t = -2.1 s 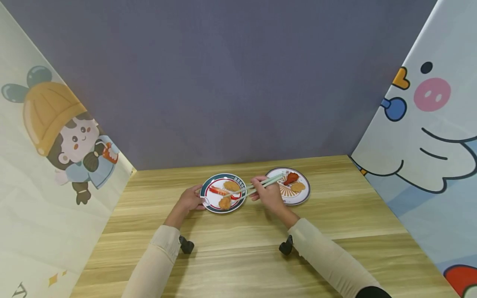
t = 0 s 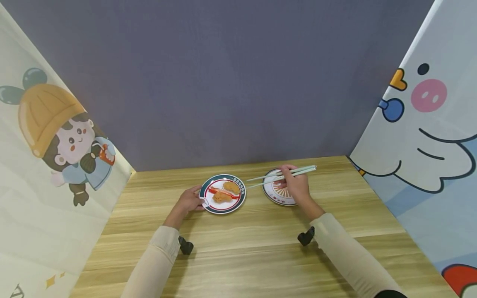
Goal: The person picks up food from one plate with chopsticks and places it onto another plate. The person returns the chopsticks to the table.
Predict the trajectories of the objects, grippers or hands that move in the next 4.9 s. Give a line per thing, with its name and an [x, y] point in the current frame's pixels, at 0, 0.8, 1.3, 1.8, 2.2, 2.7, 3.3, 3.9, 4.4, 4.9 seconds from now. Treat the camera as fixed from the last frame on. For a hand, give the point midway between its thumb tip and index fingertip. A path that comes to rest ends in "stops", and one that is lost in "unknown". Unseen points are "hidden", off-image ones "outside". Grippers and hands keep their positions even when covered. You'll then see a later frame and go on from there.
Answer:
pale green chopsticks: [280, 176] [296, 175] [306, 177] [312, 179] [314, 179] [316, 179] [319, 177] stops
right hand: [283, 167] [298, 167] [305, 170] [311, 171] [316, 172] [319, 171] [322, 170] [326, 168] [327, 168] [323, 169]

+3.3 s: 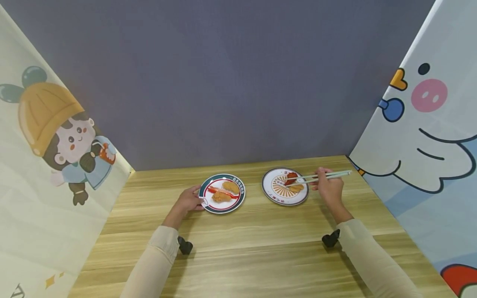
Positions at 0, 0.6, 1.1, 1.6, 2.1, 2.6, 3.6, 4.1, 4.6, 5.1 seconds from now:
pale green chopsticks: [318, 177] [323, 175] [323, 175] [320, 176] [312, 178] [307, 178] [319, 180] [316, 179] [311, 178] [302, 179]
red-brown chicken wing: [291, 178] [291, 177] [292, 178] [291, 178] [289, 177] [286, 177] [284, 178] [281, 178] [275, 179] [267, 180]
right hand: [322, 170] [326, 168] [327, 168] [323, 169] [314, 173] [308, 173] [325, 174] [322, 173] [318, 172] [309, 173]

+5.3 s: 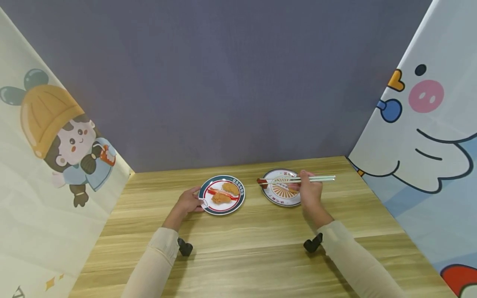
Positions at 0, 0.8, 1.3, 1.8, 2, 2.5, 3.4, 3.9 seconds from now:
pale green chopsticks: [297, 180] [287, 182] [279, 184] [273, 187] [271, 189] [265, 192] [258, 196] [257, 196]
red-brown chicken wing: [262, 182] [252, 187] [246, 190] [239, 194] [236, 196] [233, 200] [229, 204] [229, 204]
right hand: [303, 174] [292, 176] [284, 177] [277, 180] [275, 182] [267, 185] [257, 191] [256, 192]

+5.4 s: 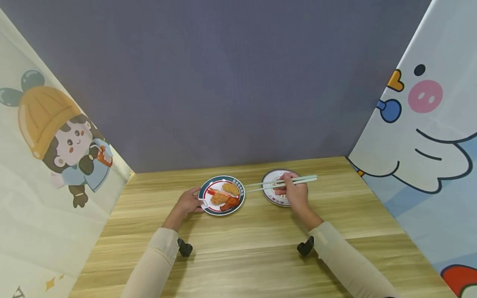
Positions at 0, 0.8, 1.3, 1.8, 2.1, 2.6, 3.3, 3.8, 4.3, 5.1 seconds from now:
pale green chopsticks: [282, 184] [297, 183] [311, 184] [321, 186] [326, 185] [330, 185] [329, 184] stops
golden oval nugget: [295, 189] [295, 189] [295, 189] [295, 189] [295, 189] [295, 189] [294, 187] [292, 186] [290, 185] [288, 182]
right hand: [286, 177] [301, 176] [312, 177] [323, 178] [329, 178] [332, 177] stops

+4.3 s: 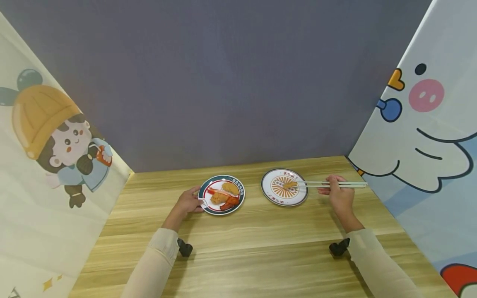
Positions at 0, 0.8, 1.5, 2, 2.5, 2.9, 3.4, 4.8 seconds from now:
pale green chopsticks: [328, 185] [326, 183] [318, 180] [310, 179] [303, 178] [296, 177] [287, 177] [263, 178]
golden oval nugget: [290, 185] [286, 181] [279, 179] [272, 178] [264, 177] [257, 178] [249, 179] [229, 184]
right hand: [333, 178] [333, 176] [326, 173] [319, 172] [310, 172] [303, 171] [293, 171] [265, 171]

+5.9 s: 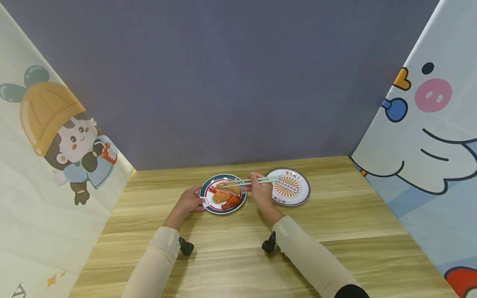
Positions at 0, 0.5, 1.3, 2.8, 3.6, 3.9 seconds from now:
pale green chopsticks: [248, 182] [247, 183] [256, 181] [269, 210] [265, 230] [263, 233]
right hand: [251, 176] [248, 177] [258, 175] [262, 212] [260, 232] [264, 236]

